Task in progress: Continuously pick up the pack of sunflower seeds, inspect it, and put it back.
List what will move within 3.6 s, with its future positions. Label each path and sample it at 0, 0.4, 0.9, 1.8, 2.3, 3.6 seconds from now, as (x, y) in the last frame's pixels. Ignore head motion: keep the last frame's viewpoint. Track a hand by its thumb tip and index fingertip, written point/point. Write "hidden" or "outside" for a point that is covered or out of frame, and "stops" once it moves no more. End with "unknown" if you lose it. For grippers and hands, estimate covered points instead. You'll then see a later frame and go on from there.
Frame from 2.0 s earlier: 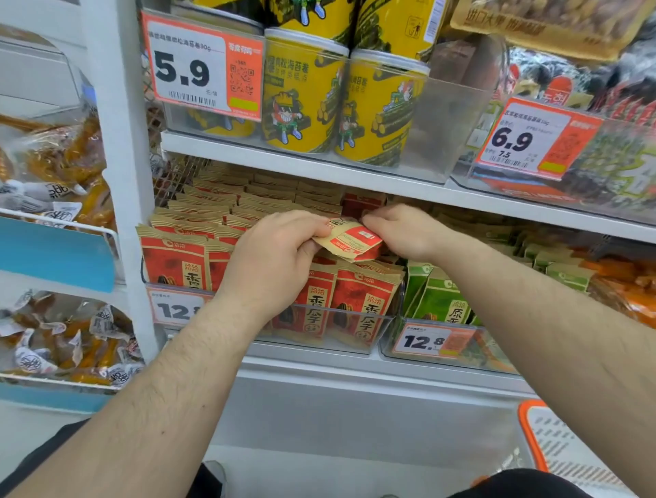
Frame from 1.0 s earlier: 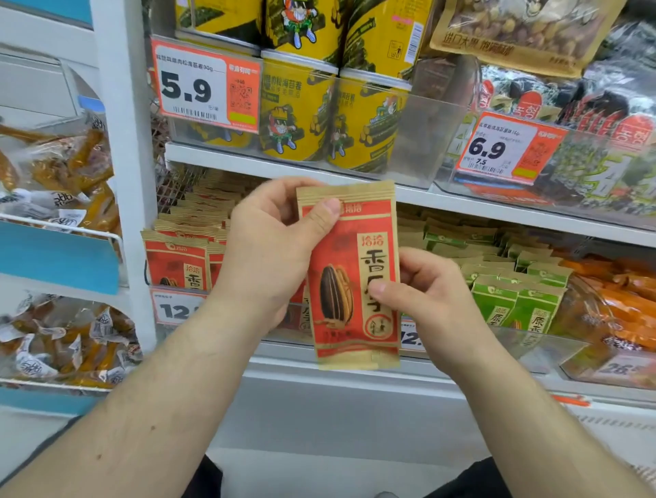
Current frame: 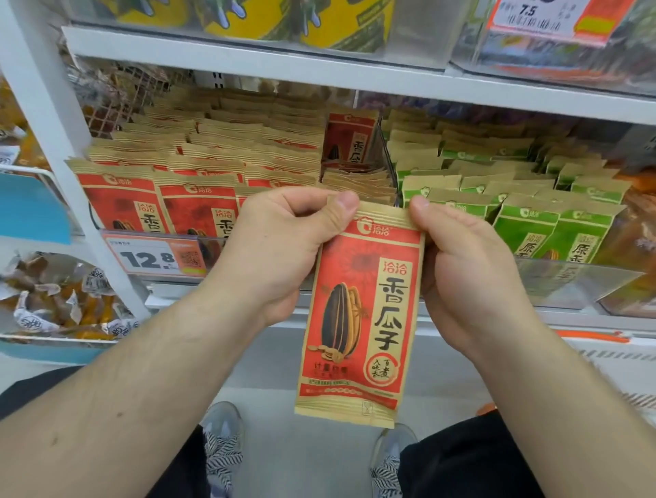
red sunflower seed pack: (361, 313) (376, 276) (378, 218) (342, 200) (380, 293) (363, 213)
left hand: (360, 200)/(364, 210) (374, 219)/(380, 230) (375, 237)/(377, 221) (395, 214)/(379, 209) (381, 247)/(386, 237) (345, 213)/(363, 211)
right hand: (405, 198)/(386, 237) (406, 206)/(388, 246) (402, 221)/(382, 231) (332, 298)/(344, 209) (404, 221)/(391, 232) (388, 262)/(368, 233)

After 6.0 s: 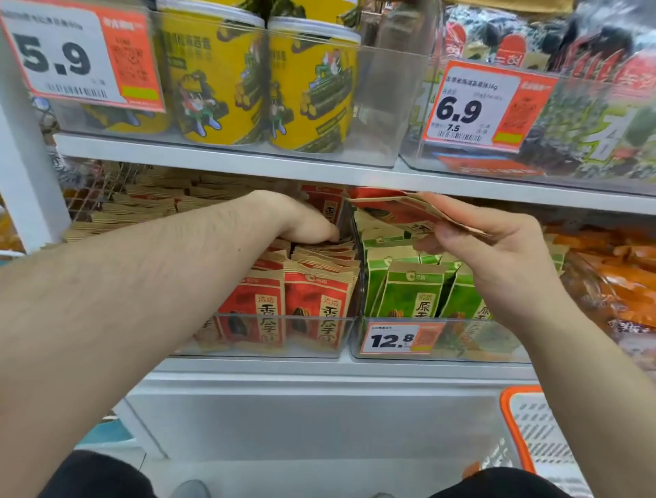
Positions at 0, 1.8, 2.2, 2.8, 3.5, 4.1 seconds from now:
red sunflower seed pack: (410, 211) (324, 198) (319, 198) (313, 199) (310, 208) (310, 208)
red sunflower seed pack: hidden hidden hidden (231, 219) (238, 216) (291, 273)
right hand: (432, 230)/(431, 183) (336, 210)/(332, 218) unknown

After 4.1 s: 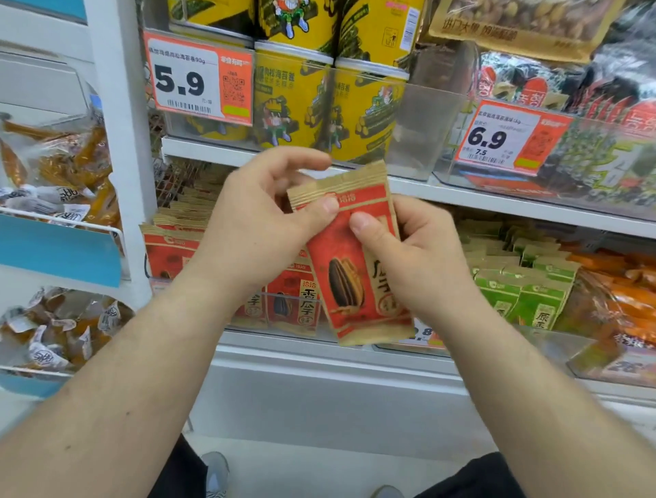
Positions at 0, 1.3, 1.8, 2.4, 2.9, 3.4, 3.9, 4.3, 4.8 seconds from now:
red sunflower seed pack: (352, 255) (375, 321) (374, 292) (365, 262) (367, 263) (395, 294) (377, 307) (382, 341) (363, 345)
left hand: (337, 200)/(338, 166) (367, 281)/(373, 281) (361, 289)/(373, 290) (348, 296)/(362, 262) (365, 302)/(366, 261) (365, 313)/(388, 297) (328, 251)/(362, 277) (372, 300)/(382, 293) (347, 272)/(372, 288)
right hand: (353, 218)/(345, 222) (404, 269)/(401, 294) (396, 282)/(383, 296) (386, 347)/(371, 282) (364, 330)/(369, 279) (425, 276)/(378, 272) (349, 321)/(401, 305) (383, 275)/(403, 272) (376, 293)/(385, 316)

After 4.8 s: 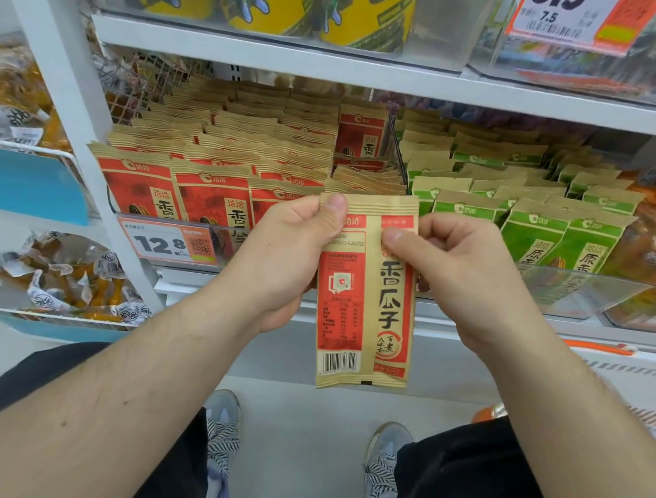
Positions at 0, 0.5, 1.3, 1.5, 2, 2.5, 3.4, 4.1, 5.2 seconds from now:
red sunflower seed pack: (367, 290) (367, 254) (361, 220) (362, 220) (379, 208) (323, 207) (421, 236) (450, 238) (480, 190)
left hand: (347, 198)/(380, 219) (352, 209)/(365, 204) (354, 237)/(369, 214) (364, 252)/(374, 219) (359, 253)/(356, 206) (349, 246)/(367, 211) (444, 208)/(403, 221) (400, 165)/(356, 167) (141, 68)/(141, 22)
right hand: (385, 226)/(396, 255) (375, 249)/(376, 257) (400, 281)/(367, 237) (404, 284)/(371, 240) (390, 277)/(396, 218) (359, 233)/(394, 190) (436, 227)/(439, 214) (465, 222)/(468, 208) (533, 190)/(542, 197)

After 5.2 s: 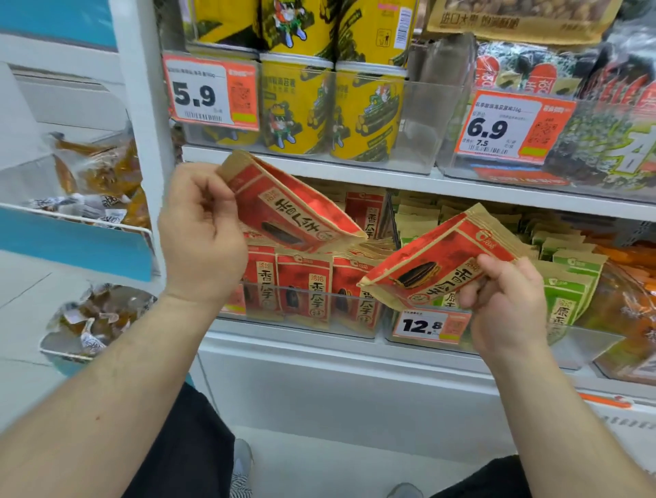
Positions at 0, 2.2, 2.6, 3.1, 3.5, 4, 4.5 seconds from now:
red sunflower seed pack: (443, 259) (356, 221) (353, 224) (348, 212) (353, 230) stops
red sunflower seed pack: (290, 208) (311, 278) (311, 279) (309, 282) (334, 309) (363, 335) (383, 334)
left hand: (219, 190)/(231, 180) (291, 236)/(310, 228) (289, 236)/(308, 228) (292, 240)/(312, 233) (319, 257)/(339, 250) (347, 274)/(350, 279) (366, 284)/(370, 293)
right hand: (481, 259)/(489, 264) (360, 235)/(366, 230) (360, 241)/(359, 233) (355, 227)/(354, 223) (343, 260)/(352, 255) (385, 270)/(372, 296) (411, 260)/(402, 295)

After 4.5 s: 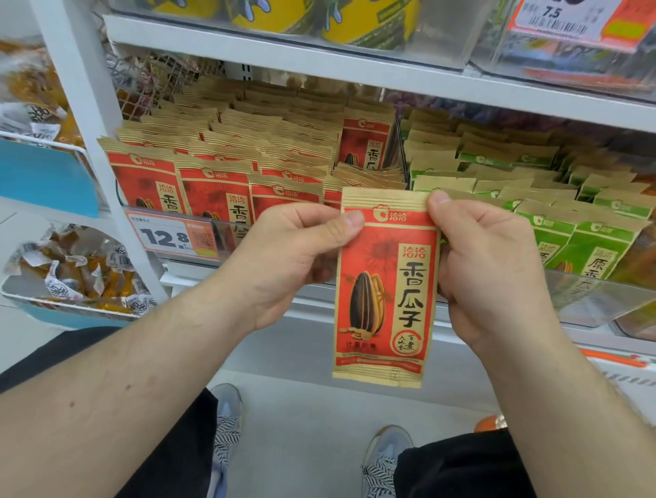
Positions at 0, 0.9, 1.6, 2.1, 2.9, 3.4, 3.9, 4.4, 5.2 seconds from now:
red sunflower seed pack: (385, 287) (369, 223) (376, 199) (392, 211) (383, 257) (364, 284) (363, 278) (364, 240) (363, 224)
left hand: (366, 221)/(370, 234) (343, 203)/(358, 212) (350, 224)/(366, 216) (359, 247)/(375, 229) (349, 197)/(374, 215) (355, 217)/(369, 223) (336, 196)/(361, 212) (346, 215)/(362, 206) (354, 244)/(363, 201)
right hand: (429, 190)/(416, 237) (395, 233)/(388, 274) (411, 312)/(374, 259) (336, 286)/(381, 214) (336, 262)/(414, 211) (390, 214)/(402, 234) (384, 233)/(386, 258) (384, 238)/(381, 267) (394, 269)/(365, 238)

